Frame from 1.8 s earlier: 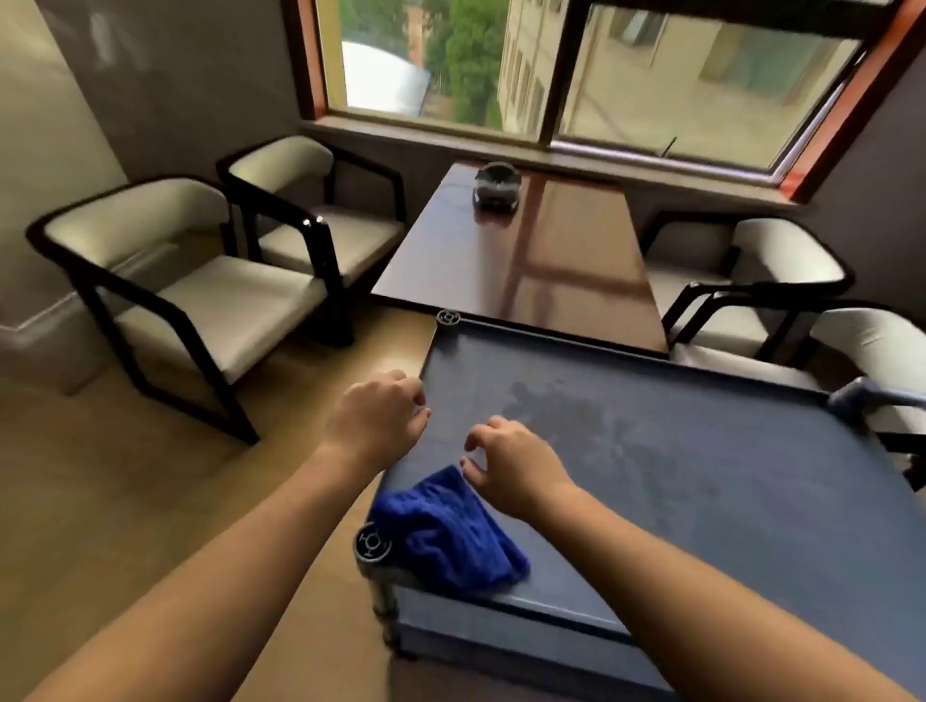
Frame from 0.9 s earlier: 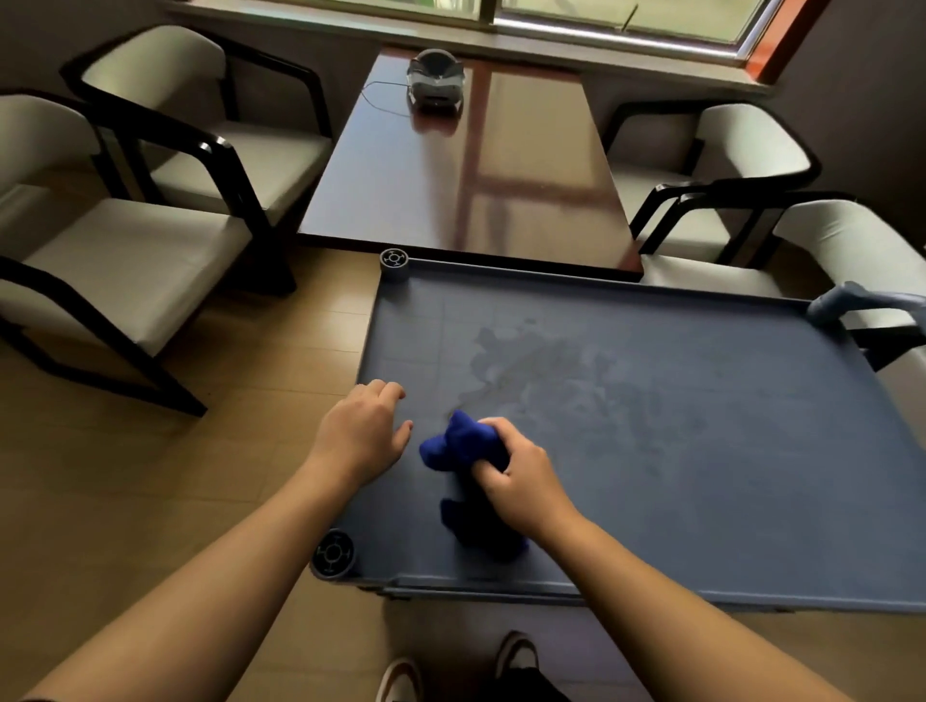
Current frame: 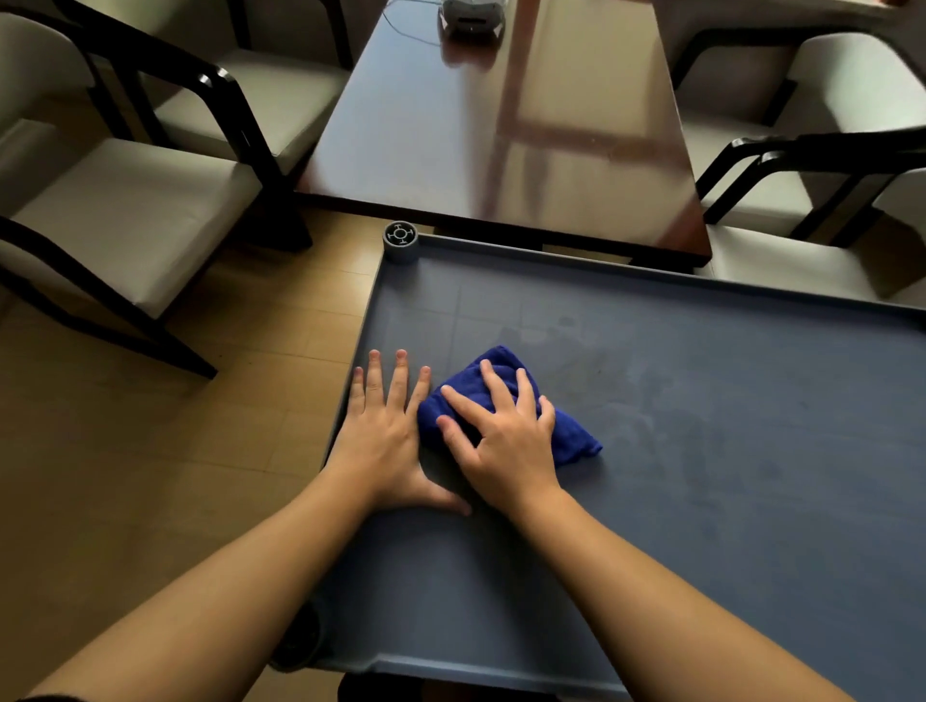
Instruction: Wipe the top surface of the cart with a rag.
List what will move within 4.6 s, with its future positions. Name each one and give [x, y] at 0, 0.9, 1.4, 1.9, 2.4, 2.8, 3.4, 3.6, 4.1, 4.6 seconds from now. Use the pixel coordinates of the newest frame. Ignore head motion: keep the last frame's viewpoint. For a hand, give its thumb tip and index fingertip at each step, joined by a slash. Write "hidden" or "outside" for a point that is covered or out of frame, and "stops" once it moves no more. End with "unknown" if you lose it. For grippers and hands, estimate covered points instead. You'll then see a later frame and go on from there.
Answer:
blue rag: [503, 407] [708, 435] [651, 427] [510, 358] [683, 374] [803, 426] [536, 455] [583, 454] [875, 510] [522, 408]
left hand: [471, 504]/[420, 367] [467, 506]/[433, 373] [496, 490]/[421, 355] [495, 490]/[422, 352] [496, 489]/[424, 354] [499, 486]/[424, 352] [488, 528]/[431, 362] [486, 527]/[435, 362] [487, 528]/[439, 362] [488, 532]/[412, 380]
right hand: [443, 424]/[448, 392] [695, 459]/[708, 445] [597, 430]/[608, 420] [461, 353]/[465, 343] [654, 364]/[661, 357] [768, 394]/[782, 393] [485, 469]/[486, 450] [551, 484]/[550, 459] [850, 517]/[864, 496] [470, 401]/[477, 383]

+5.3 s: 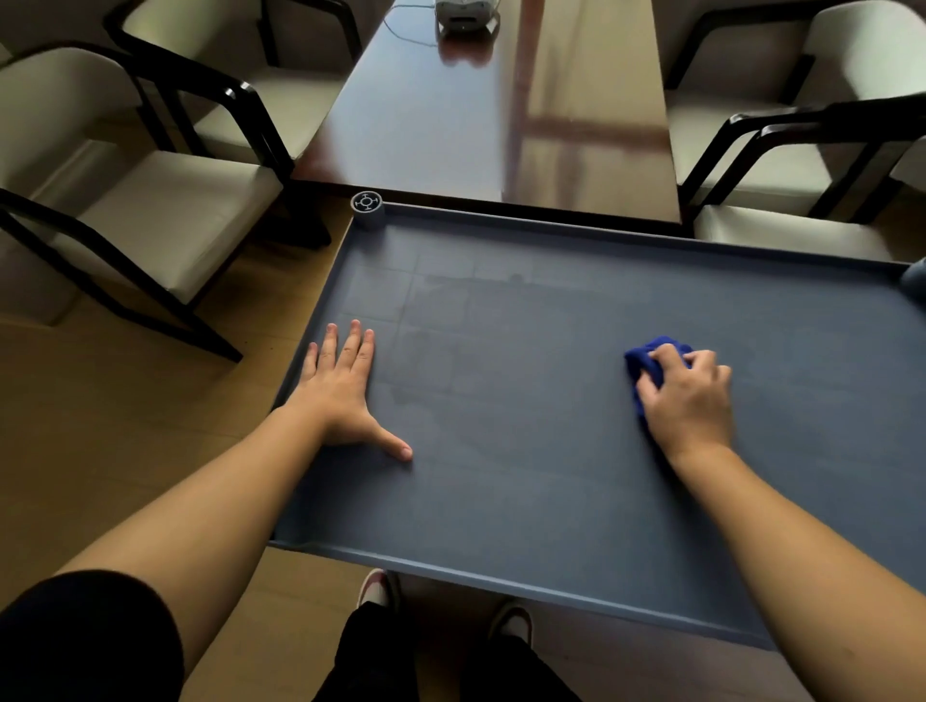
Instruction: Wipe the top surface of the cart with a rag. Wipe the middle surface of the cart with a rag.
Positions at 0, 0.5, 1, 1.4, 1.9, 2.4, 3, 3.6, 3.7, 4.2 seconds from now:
blue rag: [660, 373] [448, 407] [523, 465] [623, 515] [484, 648] [458, 555] [419, 467] [587, 514] [640, 545] [446, 465]
left hand: [418, 451]/[367, 326] [393, 529]/[359, 379] [385, 531]/[357, 381] [388, 531]/[358, 392] [394, 676]/[380, 612] [432, 528]/[397, 453] [420, 544]/[389, 448] [419, 554]/[391, 451] [419, 554]/[391, 452] [439, 527]/[408, 435]
right hand: [654, 378]/[669, 371] [422, 388]/[434, 367] [521, 474]/[529, 453] [618, 495]/[628, 473] [474, 639]/[484, 610] [451, 537]/[453, 520] [402, 468]/[403, 452] [591, 511]/[599, 494] [636, 532]/[646, 515] [429, 451]/[429, 435]

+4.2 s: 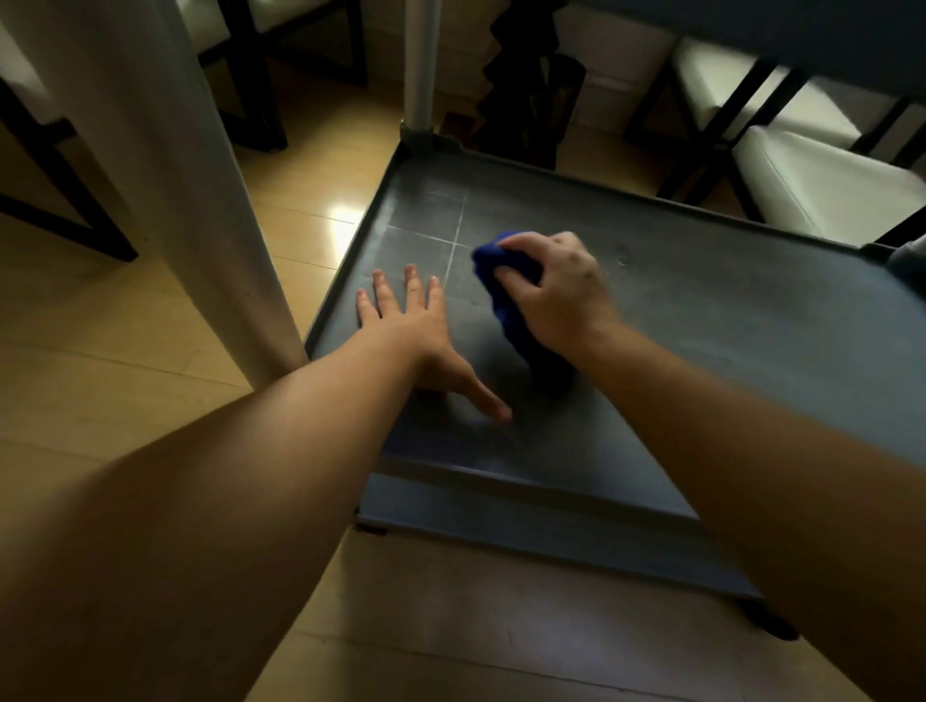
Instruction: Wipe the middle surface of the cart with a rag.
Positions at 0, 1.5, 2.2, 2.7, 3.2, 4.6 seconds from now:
blue rag: [518, 301] [492, 260] [688, 307] [641, 268] [506, 245] [560, 390]
left hand: [509, 407]/[434, 272] [512, 364]/[428, 241] [519, 367]/[431, 247] [516, 372]/[434, 250] [509, 366]/[422, 246] [464, 460]/[427, 301]
right hand: [493, 266]/[490, 243] [482, 246]/[475, 214] [702, 288]/[700, 267] [639, 246]/[638, 220] [521, 217]/[508, 201] [569, 381]/[561, 357]

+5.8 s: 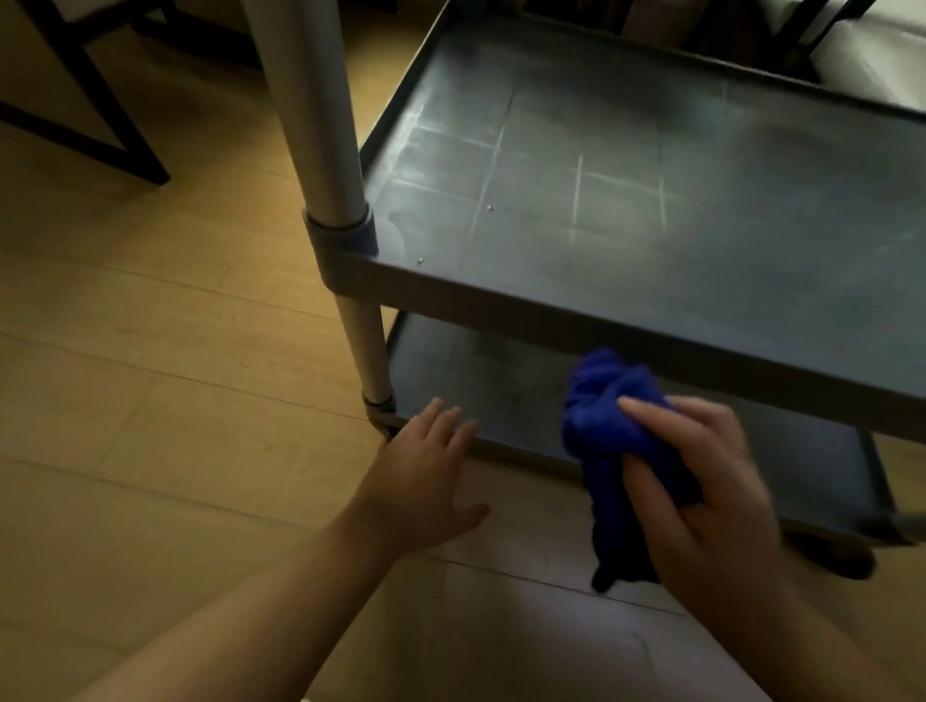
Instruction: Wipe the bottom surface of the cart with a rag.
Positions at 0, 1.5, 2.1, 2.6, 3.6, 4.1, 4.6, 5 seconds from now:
blue rag: [622, 456] [635, 404] [483, 313] [489, 314] [449, 367] [614, 393] [476, 294] [545, 305]
left hand: [497, 504]/[478, 405] [485, 406]/[437, 316] [484, 402]/[433, 313] [483, 401]/[434, 310] [447, 412]/[414, 335] [482, 419]/[450, 325] [505, 391]/[466, 309] [503, 390]/[465, 306]
right hand: [622, 461]/[615, 409] [636, 393]/[639, 377] [481, 293]/[480, 275] [494, 306]/[489, 293] [452, 360]/[449, 344] [600, 386]/[613, 363] [477, 292]/[472, 272] [560, 299]/[551, 287]

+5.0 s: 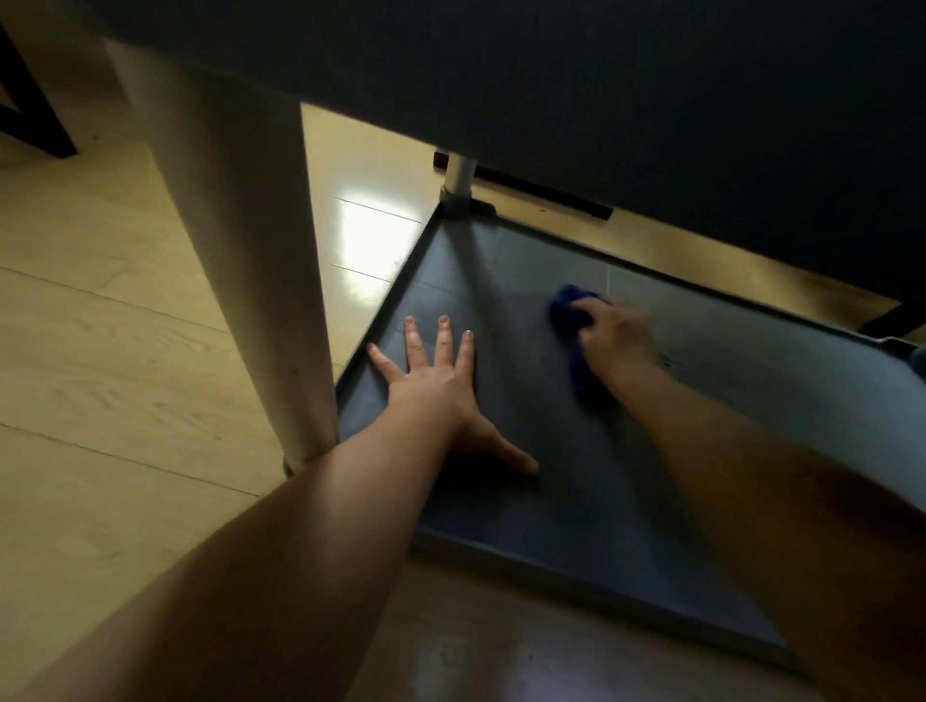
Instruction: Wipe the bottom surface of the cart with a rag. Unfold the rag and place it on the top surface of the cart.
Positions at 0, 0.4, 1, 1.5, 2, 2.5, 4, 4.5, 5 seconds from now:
blue rag: [582, 339] [786, 434] [508, 333] [818, 448] [572, 394] [650, 460] hidden hidden hidden
left hand: [535, 467]/[469, 332] [535, 471]/[471, 334] [528, 462]/[463, 331] [532, 460]/[463, 329] [504, 527]/[460, 363] [507, 525]/[459, 358] unknown
right hand: [605, 330]/[590, 315] [791, 410]/[793, 384] [526, 337]/[501, 319] [835, 448]/[828, 419] [565, 381]/[558, 337] [660, 462]/[646, 429] unknown

